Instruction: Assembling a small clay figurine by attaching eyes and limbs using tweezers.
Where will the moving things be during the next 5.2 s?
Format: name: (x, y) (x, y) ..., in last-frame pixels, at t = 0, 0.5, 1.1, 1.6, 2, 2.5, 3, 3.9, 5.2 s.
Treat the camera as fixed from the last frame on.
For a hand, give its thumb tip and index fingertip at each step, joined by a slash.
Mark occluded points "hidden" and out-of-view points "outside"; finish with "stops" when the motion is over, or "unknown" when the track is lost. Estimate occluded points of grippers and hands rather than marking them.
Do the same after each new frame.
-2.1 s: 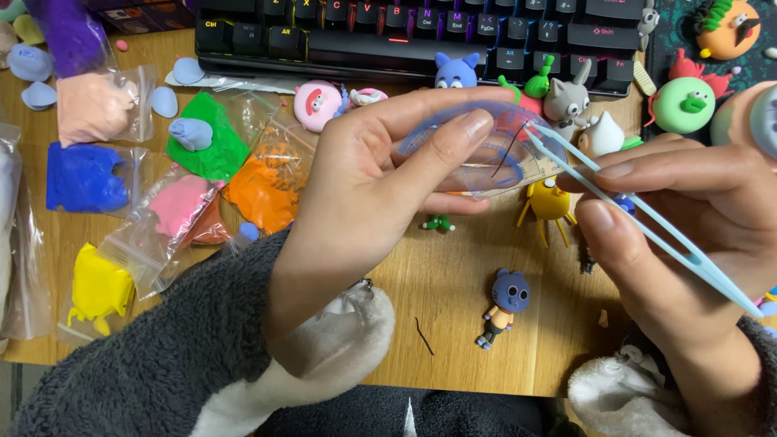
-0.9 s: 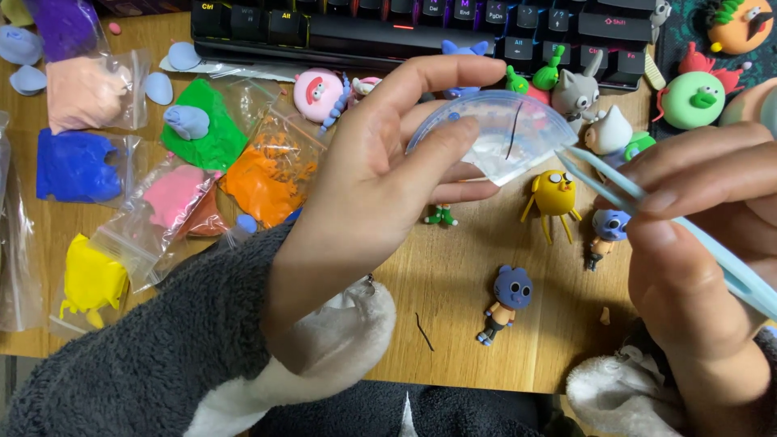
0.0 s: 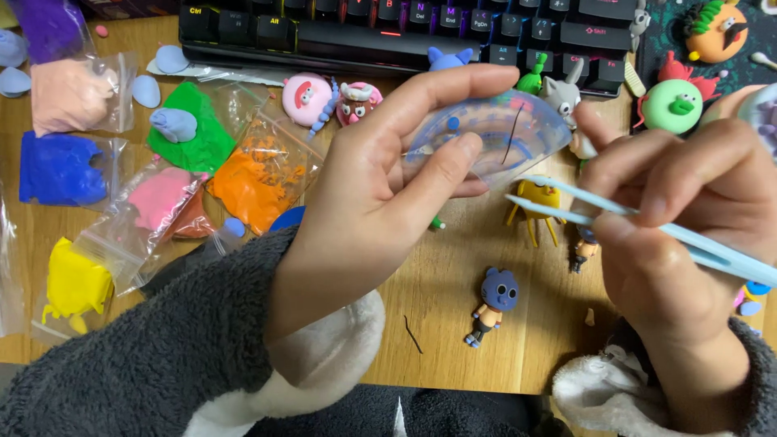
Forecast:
light blue plastic tweezers: (649, 227) (637, 214) (632, 208) (631, 208) (631, 208) (630, 208) (631, 207) (628, 207) (635, 210)
clear plastic protractor: (492, 136) (492, 131) (492, 128) (492, 127) (493, 127) (503, 123) (503, 124) (501, 128) (492, 124)
thin black clay strand: (512, 134) (513, 129) (511, 127) (517, 132) (508, 125) (510, 108) (502, 145) (499, 145) (490, 135)
left hand: (475, 143)/(505, 81) (478, 140)/(508, 70) (474, 136)/(504, 68) (472, 138)/(503, 69) (474, 139)/(504, 70) (467, 147)/(533, 131) (465, 150)/(526, 120) (460, 146)/(527, 120) (457, 134)/(517, 109)
right hand: (619, 211)/(664, 208) (607, 196)/(651, 181) (605, 188)/(646, 176) (605, 188)/(646, 176) (604, 190)/(642, 178) (602, 189)/(640, 178) (601, 188)/(640, 177) (599, 187)/(637, 175) (605, 193)/(647, 181)

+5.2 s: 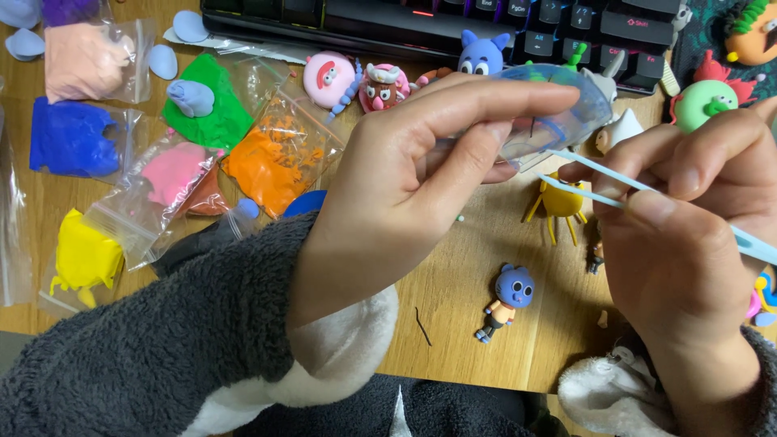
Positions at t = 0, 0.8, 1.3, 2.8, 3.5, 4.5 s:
light blue plastic tweezers: (671, 212) outside outside outside outside outside
clear plastic protractor: (534, 114) (423, 348) (431, 322) stops
thin black clay strand: (533, 125) (461, 242) (430, 291) stops
left hand: (498, 123)/(564, 98) (404, 360)/(416, 335) (422, 345)/(427, 325) outside/(530, 420) (501, 422)/(546, 413) outside
right hand: (641, 194)/(687, 184) outside outside outside outside outside

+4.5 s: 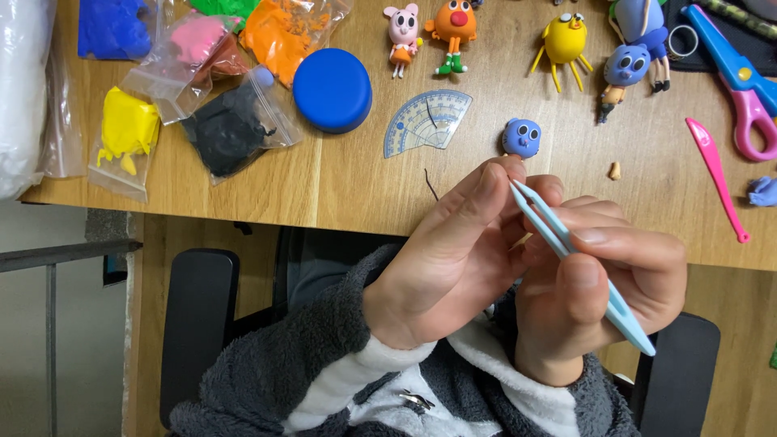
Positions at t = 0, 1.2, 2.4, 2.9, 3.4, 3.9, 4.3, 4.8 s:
light blue plastic tweezers: (582, 265) (629, 274) (632, 273) (597, 270) (578, 266) (578, 265) (582, 265) (636, 254)
left hand: (493, 179)/(518, 193) (493, 179)/(531, 185) (500, 182)/(545, 179) (489, 161)/(579, 147) (497, 165)/(582, 142) (498, 165)/(583, 143) (501, 168)/(586, 145) (519, 202)/(515, 148)
right hand: (587, 267)/(588, 247) (642, 269)/(637, 253) (647, 269)/(641, 253) (595, 266)/(601, 248) (571, 252)/(576, 240) (573, 245)/(578, 239) (576, 248)/(579, 240) (632, 230)/(635, 228)

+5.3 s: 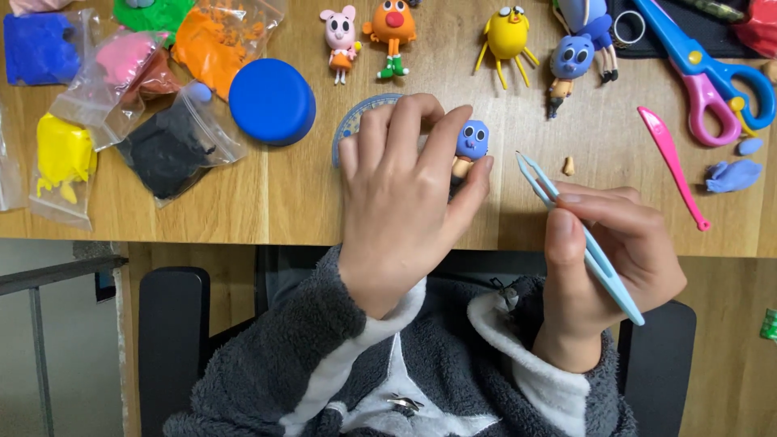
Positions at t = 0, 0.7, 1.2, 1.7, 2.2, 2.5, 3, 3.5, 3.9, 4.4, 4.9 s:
light blue plastic tweezers: (580, 238) (607, 251) (586, 261) (580, 258) (577, 255) (577, 255) (581, 256) (624, 242) (563, 230) (589, 233) (581, 253)
blue-headed clay cat figurine: (469, 151) (483, 150) (469, 171) (466, 177) (463, 175) (464, 175) (467, 176) (471, 179) (473, 180) (470, 176) (464, 175)
left hand: (481, 164)/(466, 121) (498, 156)/(485, 106) (482, 176)/(477, 126) (483, 178)/(485, 139) (481, 178)/(481, 144) (482, 178)/(481, 144) (484, 179)/(484, 141) (490, 187)/(482, 138) (492, 188)/(484, 148) (487, 187)/(482, 140) (481, 180)/(479, 136)
right hand: (566, 210)/(576, 205) (595, 225)/(602, 218) (570, 233)/(577, 225) (568, 228)/(570, 221) (563, 224)/(566, 217) (562, 226)/(565, 219) (568, 230)/(568, 222) (660, 276)/(610, 205) (530, 274)/(539, 196) (573, 261)/(572, 207) (568, 248)/(577, 219)

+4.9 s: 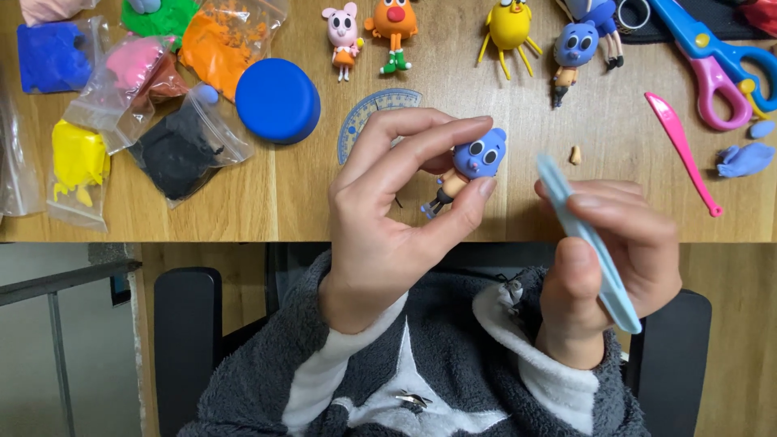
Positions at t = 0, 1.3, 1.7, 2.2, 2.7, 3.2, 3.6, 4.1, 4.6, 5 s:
light blue plastic tweezers: (589, 243) (561, 242) (562, 241) (563, 242) (562, 242) (560, 242) (571, 244) (563, 241) (595, 242) (561, 232)
left hand: (485, 172)/(482, 127) (483, 181)/(487, 128) (482, 177)/(485, 129) (481, 179)/(482, 126) (483, 181)/(482, 128) (486, 179)/(482, 130) (484, 181)/(480, 129) (484, 177)/(485, 127) (487, 181)/(488, 132) (493, 188)/(486, 132)
right hand: (575, 238)/(585, 209) (545, 241)/(545, 213) (547, 239)/(544, 210) (546, 242)/(546, 211) (546, 243)/(546, 213) (544, 241)/(544, 211) (554, 246)/(558, 214) (544, 241)/(549, 211) (594, 265)/(582, 211) (537, 268)/(538, 200)

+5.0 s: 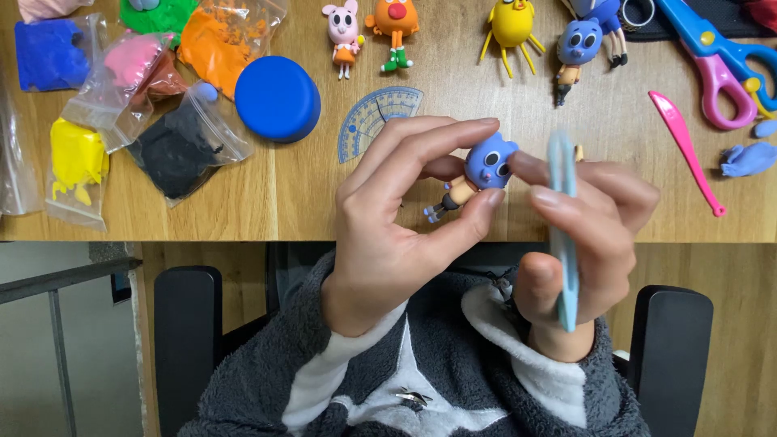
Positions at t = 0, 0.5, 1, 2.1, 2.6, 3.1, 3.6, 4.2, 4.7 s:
light blue plastic tweezers: (563, 231) (614, 235) (691, 232) (572, 249) (529, 277) (464, 296) (461, 291) stops
clear plastic protractor: (376, 118) (376, 118) (376, 118) (376, 118) (368, 131) (354, 204) (347, 207) stops
blue-headed clay cat figurine: (478, 174) (481, 172) (506, 150) (478, 160) stops
thin black clay strand: (379, 110) (379, 110) (379, 110) (379, 110) (375, 130) (380, 202) (374, 206) (374, 208) (369, 209)
left hand: (494, 185)/(487, 129) (493, 184)/(488, 129) (512, 168)/(522, 99) (370, 159)/(339, 126) (328, 143)/(329, 98) (324, 175)/(300, 120) (321, 181)/(306, 133) (321, 186)/(311, 137) (314, 188)/(309, 140)
right hand: (539, 267)/(540, 198) (583, 282)/(608, 213) (691, 258)/(675, 193) (567, 253)/(569, 194) (497, 256)/(525, 227) (425, 269)/(438, 254) (424, 267)/(440, 251) (425, 269)/(440, 250) (419, 271)/(427, 242)

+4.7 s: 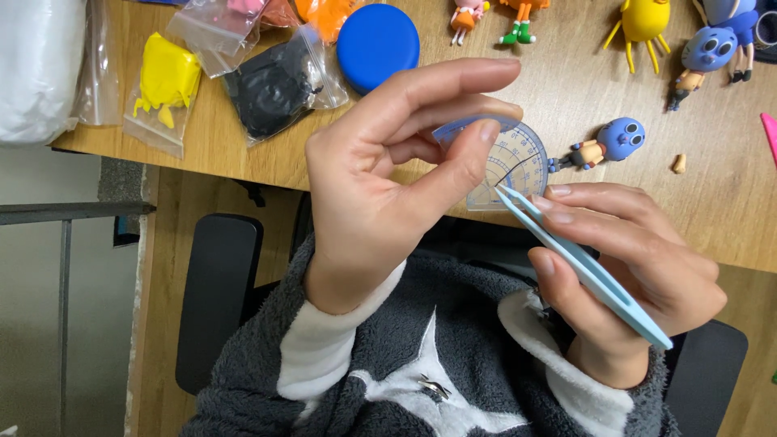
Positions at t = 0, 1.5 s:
light blue plastic tweezers: (583, 266) (680, 266)
clear plastic protractor: (495, 161) (510, 131)
thin black clay strand: (512, 169) (524, 137)
left hand: (490, 130)/(499, 77) (477, 101)/(477, 62)
right hand: (538, 243)/(553, 215) (682, 252)/(657, 223)

